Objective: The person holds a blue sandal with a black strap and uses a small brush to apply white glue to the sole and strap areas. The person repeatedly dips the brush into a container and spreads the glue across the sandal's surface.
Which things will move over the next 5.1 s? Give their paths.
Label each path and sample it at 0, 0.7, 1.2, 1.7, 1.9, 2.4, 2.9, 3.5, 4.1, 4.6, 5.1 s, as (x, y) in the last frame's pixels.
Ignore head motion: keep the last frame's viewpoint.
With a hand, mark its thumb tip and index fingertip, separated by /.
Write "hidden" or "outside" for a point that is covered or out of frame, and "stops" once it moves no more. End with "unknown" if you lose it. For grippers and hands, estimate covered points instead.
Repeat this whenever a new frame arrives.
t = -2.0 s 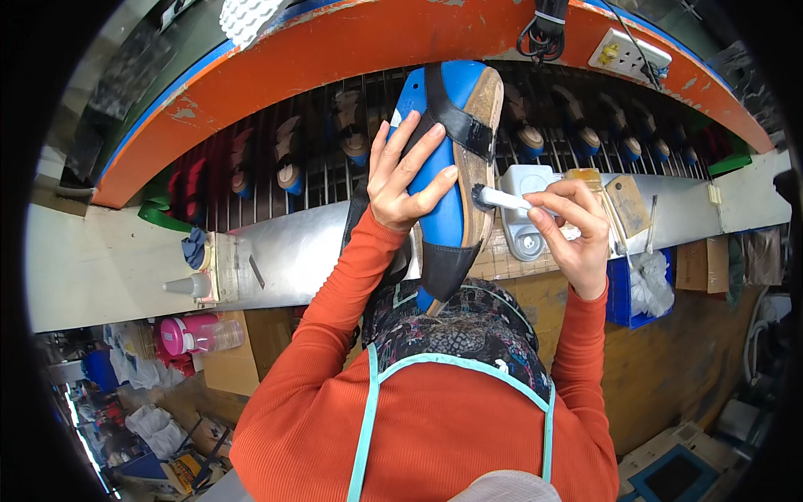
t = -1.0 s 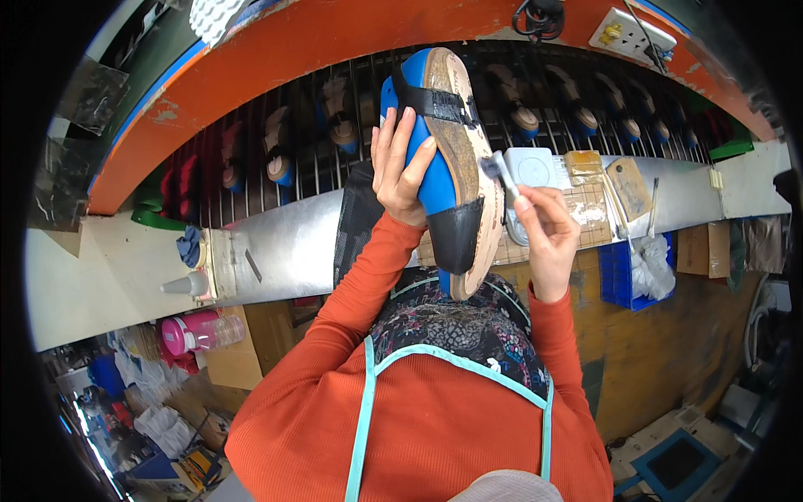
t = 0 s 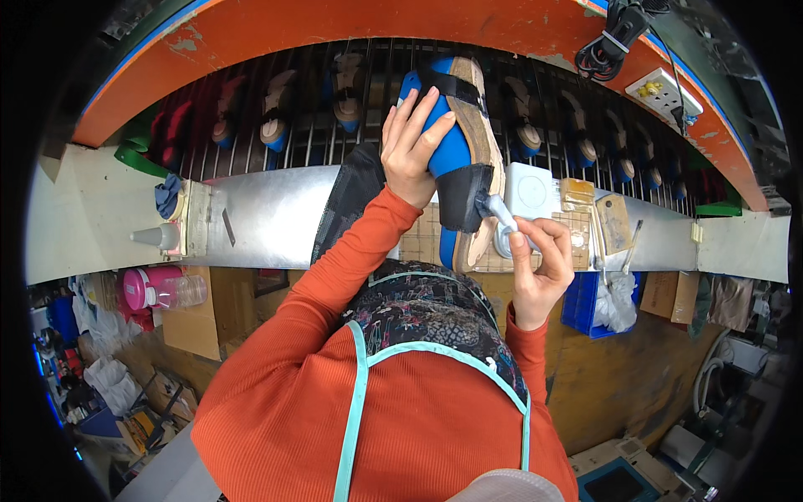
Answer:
blue sandal with black straps: (459, 157) (472, 154) (471, 150) (478, 171) (482, 179) (487, 184) (488, 200) (491, 224) (399, 185) (412, 188) (481, 195)
small white glue brush: (503, 213) (516, 223) (524, 206) (520, 201) (521, 192) (523, 177) (523, 184) (522, 164) (530, 257) (520, 256) (519, 196)
left hand: (455, 142)/(455, 114) (453, 148)/(467, 111) (449, 143)/(462, 108) (468, 163)/(465, 136) (460, 196)/(465, 153) (471, 241)/(485, 195) (474, 265)/(505, 215) (465, 283)/(502, 254) (304, 141)/(439, 127) (369, 126)/(451, 144) (463, 159)/(490, 170)
right hand: (512, 232)/(517, 219) (524, 245)/(526, 230) (529, 222)/(536, 209) (524, 216)/(530, 202) (526, 206)/(532, 191) (527, 189)/(531, 174) (527, 196)/(531, 181) (530, 175)/(532, 161) (527, 258)/(529, 256) (521, 256)/(516, 255) (527, 216)/(535, 199)

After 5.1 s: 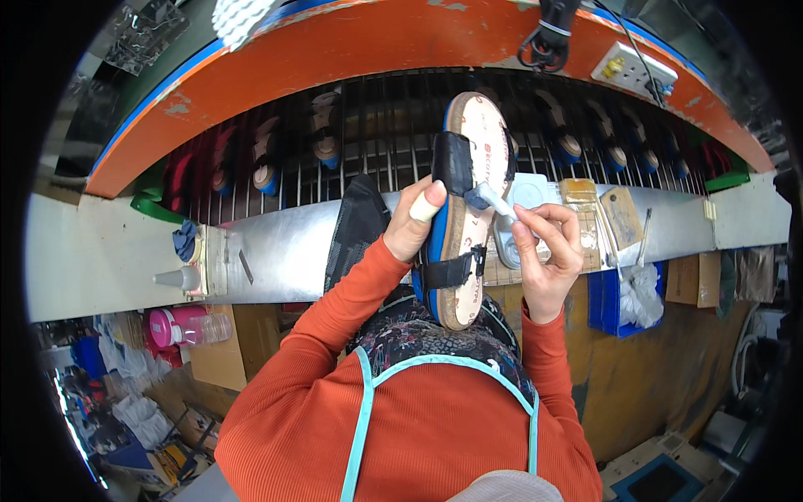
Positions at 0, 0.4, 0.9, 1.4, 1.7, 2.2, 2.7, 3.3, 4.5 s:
blue sandal with black straps: (464, 211) (447, 204) (445, 200) (454, 197) (451, 204) (441, 204) (441, 188) (449, 183) (434, 195)
small white glue brush: (501, 206) (487, 161) (488, 169) (511, 174) (486, 202) (478, 183) (478, 219) (501, 201) (473, 245)
left hand: (437, 180)/(473, 185) (435, 194)/(450, 179) (426, 175)/(452, 173) (422, 142)/(466, 157) (418, 152)/(457, 170) (419, 157)/(446, 175) (416, 139)/(445, 157) (420, 127)/(454, 139) (416, 132)/(444, 153)
right hand: (512, 224)/(517, 206) (503, 184)/(507, 166) (504, 186)/(505, 165) (526, 193)/(528, 177) (502, 222)/(504, 205) (495, 203)/(499, 184) (493, 234)/(493, 217) (510, 214)/(512, 197) (491, 254)/(488, 239)

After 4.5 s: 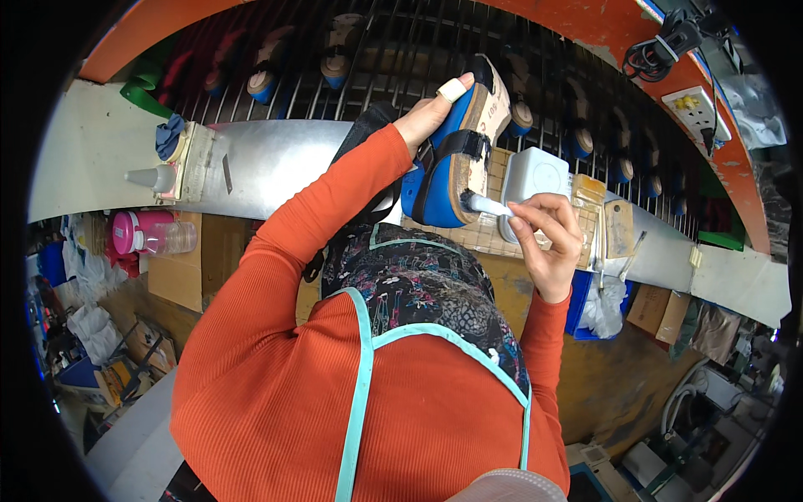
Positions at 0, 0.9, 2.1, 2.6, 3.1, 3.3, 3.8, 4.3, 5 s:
blue sandal with black straps: (462, 144) (443, 208) (474, 137) (451, 120) (424, 111) (409, 108) (402, 92) (405, 100) (412, 69)
blue sandal with black straps: (519, 105) (519, 105) (519, 105) (519, 105) (519, 105) (519, 105) (506, 110) (495, 114) (465, 170)
small white glue brush: (494, 207) (454, 186) (503, 160) (510, 214) (430, 194) (535, 144) (478, 111) (502, 157) (539, 249)
left hand: (468, 75)/(483, 107) (440, 160)/(488, 234) (452, 70)/(502, 102) (462, 92)/(507, 105) (418, 70)/(473, 79) (409, 77)/(447, 83) (398, 62)/(415, 63) (373, 108)/(413, 114) (428, 180)/(465, 149)
right hand: (509, 222)/(512, 206) (482, 182)/(471, 168) (521, 180)/(526, 160) (514, 200)/(503, 206) (433, 204)/(451, 194) (515, 147)/(501, 134) (469, 129)/(488, 114) (492, 89)/(525, 87) (540, 255)/(537, 254)

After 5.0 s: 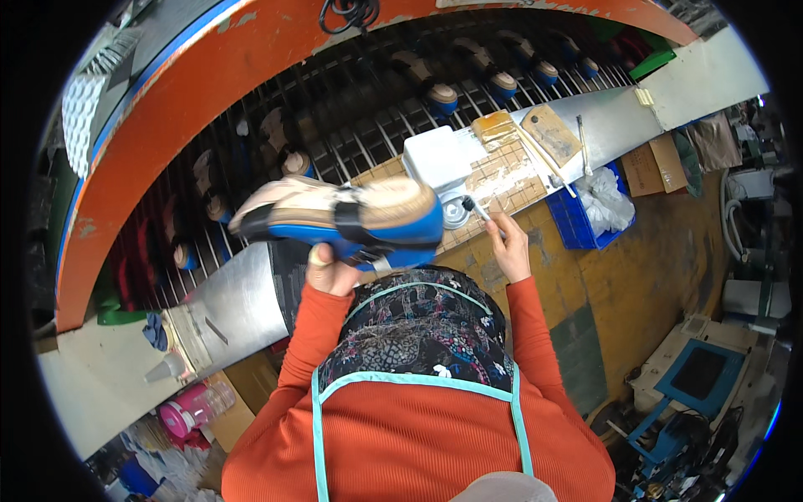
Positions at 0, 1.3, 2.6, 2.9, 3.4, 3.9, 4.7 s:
blue sandal with black straps: (341, 221) (368, 199) (356, 208) (348, 202) (339, 202) (338, 199) (330, 193)
small white glue brush: (483, 215) (441, 170) (410, 126) (399, 140) (401, 150) (406, 175) (389, 167)
left hand: (318, 252)/(341, 197) (364, 178)/(351, 166) (355, 196)/(353, 197) (348, 190)/(342, 188) (347, 186)/(321, 183) (345, 187)/(339, 191) (336, 183)/(333, 185)
right hand: (487, 219)/(486, 220) (458, 190)/(460, 169) (435, 131)/(427, 110) (425, 144)/(416, 124) (422, 151)/(413, 132) (431, 193)/(430, 171) (417, 177)/(412, 156)

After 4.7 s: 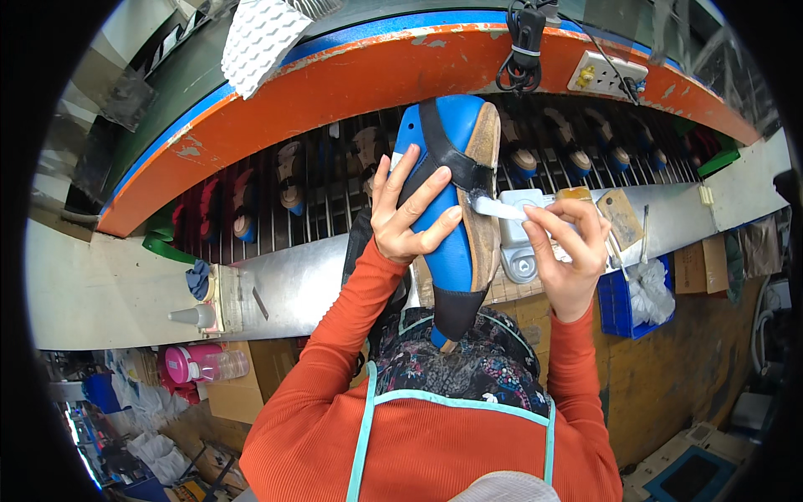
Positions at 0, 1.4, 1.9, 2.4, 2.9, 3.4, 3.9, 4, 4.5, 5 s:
blue sandal with black straps: (454, 216) (445, 210) (455, 214) (468, 217) (463, 211) (455, 212) (474, 217) (477, 219) (491, 227) (490, 243)
small white glue brush: (507, 211) (507, 271) (507, 267) (506, 294) (519, 281) (508, 248) (513, 249) (513, 241) (509, 215) (516, 224)
left hand: (453, 209)/(460, 210) (449, 197)/(428, 187) (452, 196)/(447, 182) (466, 199)/(454, 172) (452, 203)/(443, 167) (444, 208)/(440, 173) (461, 213)/(451, 180) (468, 218)/(457, 186) (484, 283)/(481, 227) (494, 310)/(514, 262)
right hand: (525, 226)/(529, 208) (515, 281)/(517, 265) (516, 276)/(520, 263) (513, 300)/(521, 287) (522, 294)/(523, 279) (517, 267)/(522, 252) (515, 260)/(520, 244) (516, 253)/(520, 237) (513, 223)/(513, 206) (521, 231)/(520, 216)

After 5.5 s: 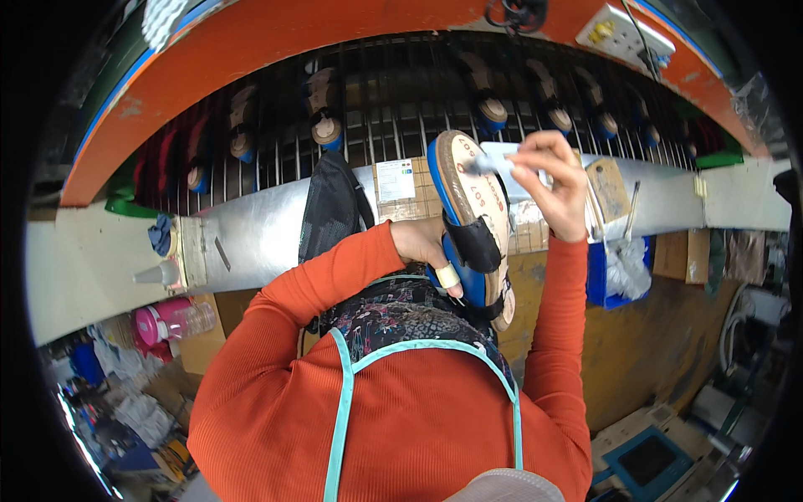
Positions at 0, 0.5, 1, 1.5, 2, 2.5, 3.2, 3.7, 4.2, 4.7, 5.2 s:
blue sandal with black straps: (470, 226) (374, 206) (309, 213) (419, 189) (428, 190) (426, 182) (424, 181) (416, 175) (416, 163) (426, 164) (399, 159)
small white glue brush: (498, 163) (524, 251) (508, 239) (501, 206) (467, 146) (465, 138) (458, 182) (455, 162) (454, 204) (481, 171) (461, 228)
left hand: (450, 298)/(491, 263) (305, 209)/(379, 160) (305, 181)/(375, 160) (364, 135)/(435, 121) (405, 172)/(436, 166) (400, 154)/(435, 162) (382, 123)/(437, 131) (378, 128)/(427, 140) (378, 112)/(424, 126) (391, 107)/(435, 128) (372, 110)/(406, 123)
right hand: (510, 180)/(509, 163) (518, 246)/(520, 243) (515, 244)/(512, 247) (510, 225)/(520, 211) (481, 171)/(488, 151) (487, 154)/(488, 135) (476, 200)/(478, 183) (477, 179)/(484, 161) (471, 219)/(473, 203) (488, 202)/(491, 183) (473, 242)/(476, 226)

